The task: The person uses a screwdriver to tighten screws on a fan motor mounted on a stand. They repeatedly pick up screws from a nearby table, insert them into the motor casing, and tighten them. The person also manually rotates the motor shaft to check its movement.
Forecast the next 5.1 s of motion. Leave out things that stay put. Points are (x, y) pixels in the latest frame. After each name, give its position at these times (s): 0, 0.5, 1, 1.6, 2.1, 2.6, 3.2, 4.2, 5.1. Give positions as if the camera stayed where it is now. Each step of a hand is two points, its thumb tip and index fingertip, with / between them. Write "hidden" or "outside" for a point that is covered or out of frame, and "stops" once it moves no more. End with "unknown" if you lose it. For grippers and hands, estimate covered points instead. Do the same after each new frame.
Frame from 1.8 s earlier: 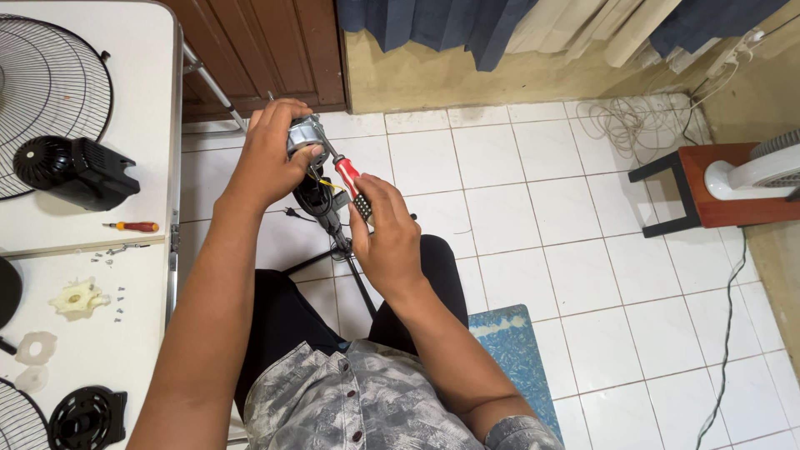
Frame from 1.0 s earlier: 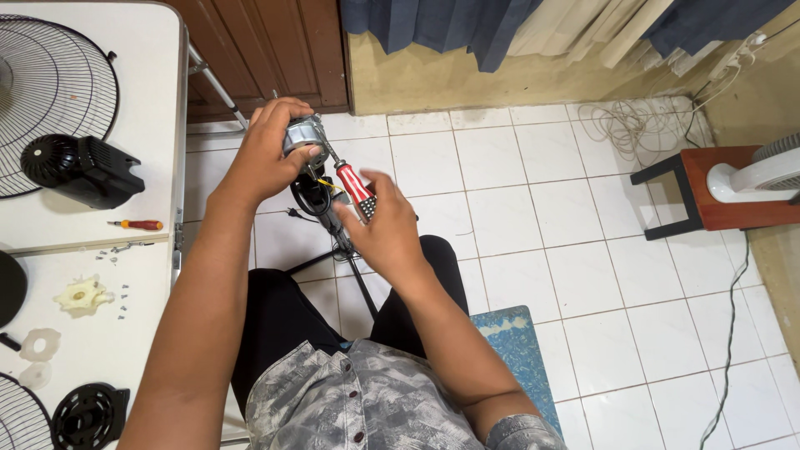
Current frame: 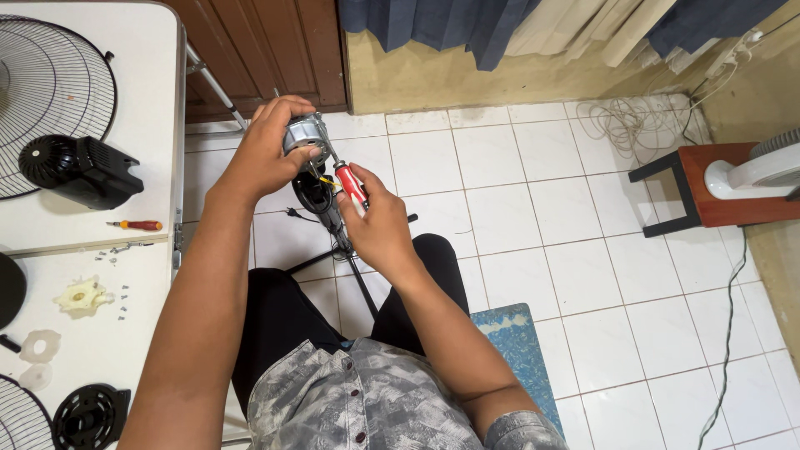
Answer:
left hand: (317, 154)/(309, 113) (317, 156)/(313, 114) (317, 155)/(313, 112) (317, 156)/(313, 114) (318, 154)/(313, 112) (318, 157)/(319, 111) (320, 160)/(318, 113) (315, 158)/(293, 104) (306, 157)/(282, 103)

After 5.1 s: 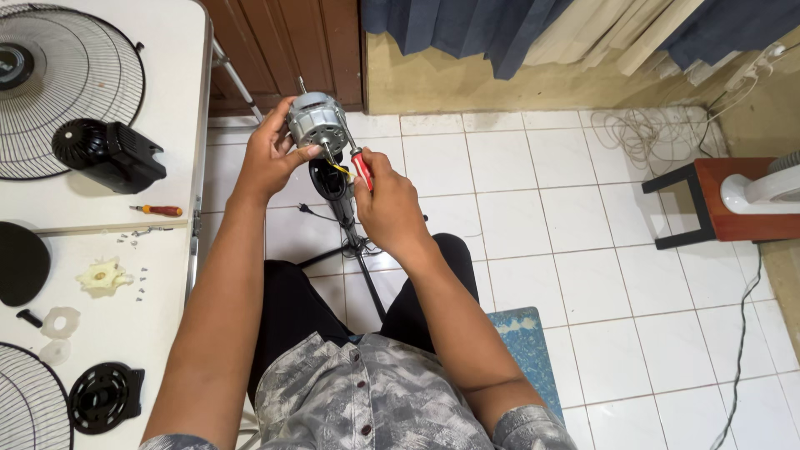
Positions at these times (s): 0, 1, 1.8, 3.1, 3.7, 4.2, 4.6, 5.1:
red stars-and-stripes screwdriver: (360, 162) (382, 170) (377, 116) (365, 160) (366, 169) (355, 181) (353, 181) (369, 178)
left hand: (319, 151)/(298, 98) (332, 154)/(304, 95) (309, 129)/(306, 87) (315, 143)/(284, 95) (301, 139)/(286, 107) (304, 150)/(284, 119) (329, 172)/(301, 139) (320, 170)/(299, 142)
right hand: (357, 177)/(364, 151) (379, 186)/(389, 157) (369, 131)/(372, 124) (341, 169)/(359, 167) (343, 178)/(354, 168) (329, 189)/(340, 183) (324, 193)/(338, 186) (337, 187)/(351, 178)

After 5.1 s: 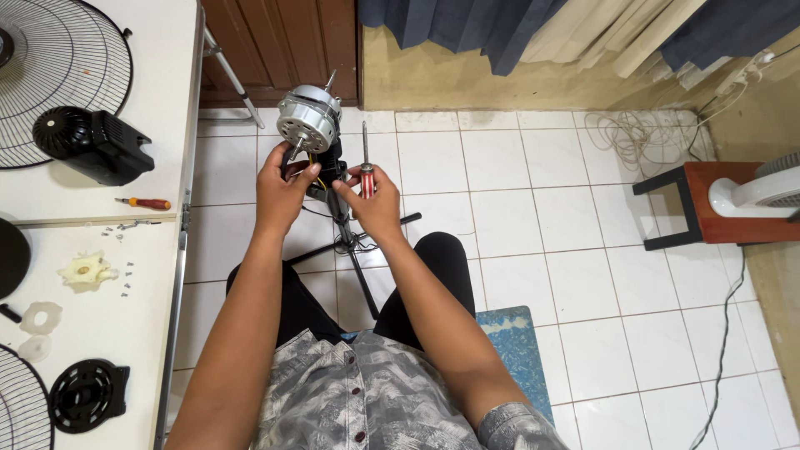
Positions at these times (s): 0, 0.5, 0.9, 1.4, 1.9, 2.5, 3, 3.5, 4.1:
red stars-and-stripes screwdriver: (368, 176) (359, 196) (309, 229) (176, 244) (136, 254) (121, 260) stops
left hand: (317, 166)/(296, 137) (302, 172)/(277, 138) (239, 214)/(228, 194) (121, 307)/(112, 293) (103, 311)/(91, 300) (122, 301)/(114, 292) (112, 296)/(105, 288) (108, 281)/(103, 272) (108, 256)/(105, 246)
right hand: (335, 185)/(349, 176) (338, 201)/(345, 189) (299, 241)/(304, 218) (199, 254)/(183, 232) (162, 259)/(148, 247) (149, 268)/(141, 246) (165, 252)/(160, 236) (166, 237)/(170, 228) (143, 229)/(149, 225)

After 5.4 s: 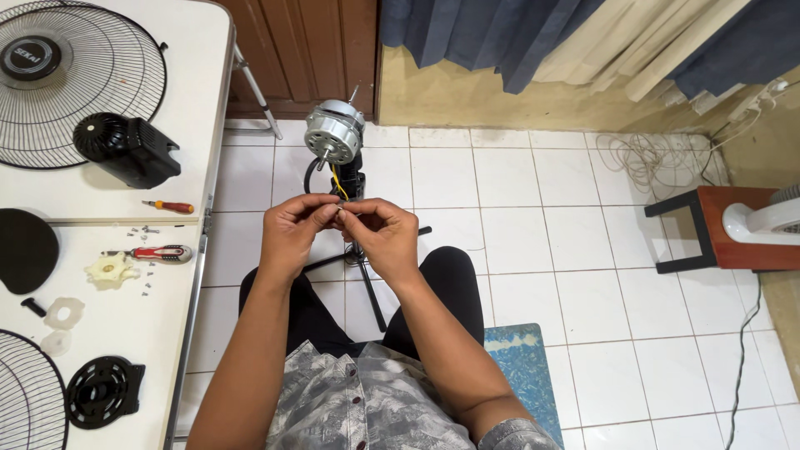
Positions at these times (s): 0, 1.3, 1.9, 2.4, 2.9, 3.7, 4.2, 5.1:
silver fan motor on a stand: (334, 131) (334, 131) (334, 131) (334, 131) (334, 131) (338, 131) (348, 127) (348, 123)
long silver screw: (339, 206) (357, 204) (365, 197) (364, 187) (364, 181) (368, 165) (361, 174) (345, 160)
left hand: (332, 207)/(336, 199) (352, 203)/(358, 201) (333, 187)/(342, 184) (273, 144)/(283, 133) (283, 150)/(298, 146) (356, 146)/(323, 111) (361, 134)/(343, 96) (369, 128)/(334, 99)
right hand: (344, 213)/(343, 208) (361, 211)/(361, 206) (370, 201)/(372, 196) (369, 191)/(371, 187) (371, 188)/(373, 183) (369, 171)/(371, 169) (364, 180)/(365, 177) (349, 163)/(356, 162)

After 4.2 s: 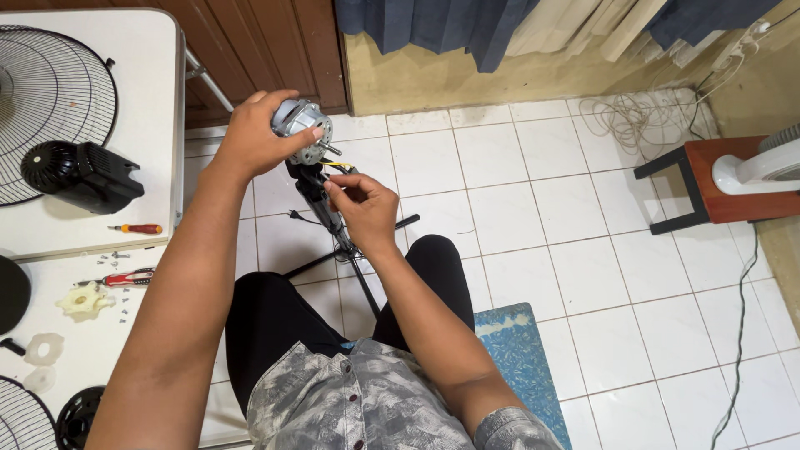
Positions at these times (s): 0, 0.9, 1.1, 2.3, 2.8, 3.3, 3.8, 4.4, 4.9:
long silver screw: (325, 177) (307, 164) (307, 162) hidden hidden hidden hidden hidden hidden
left hand: (318, 136)/(296, 97) (325, 129)/(287, 102) (325, 126)/(285, 100) (327, 125)/(283, 102) (323, 125)/(282, 102) (240, 141)/(252, 129) (277, 171)/(277, 174) (284, 171)/(283, 162) (282, 166)/(285, 161)
right hand: (328, 184)/(329, 180) (312, 167)/(319, 165) (313, 165)/(321, 165) (309, 168)/(313, 166) (311, 164)/(326, 158) (310, 165)/(324, 147) (314, 163)/(320, 153) stops

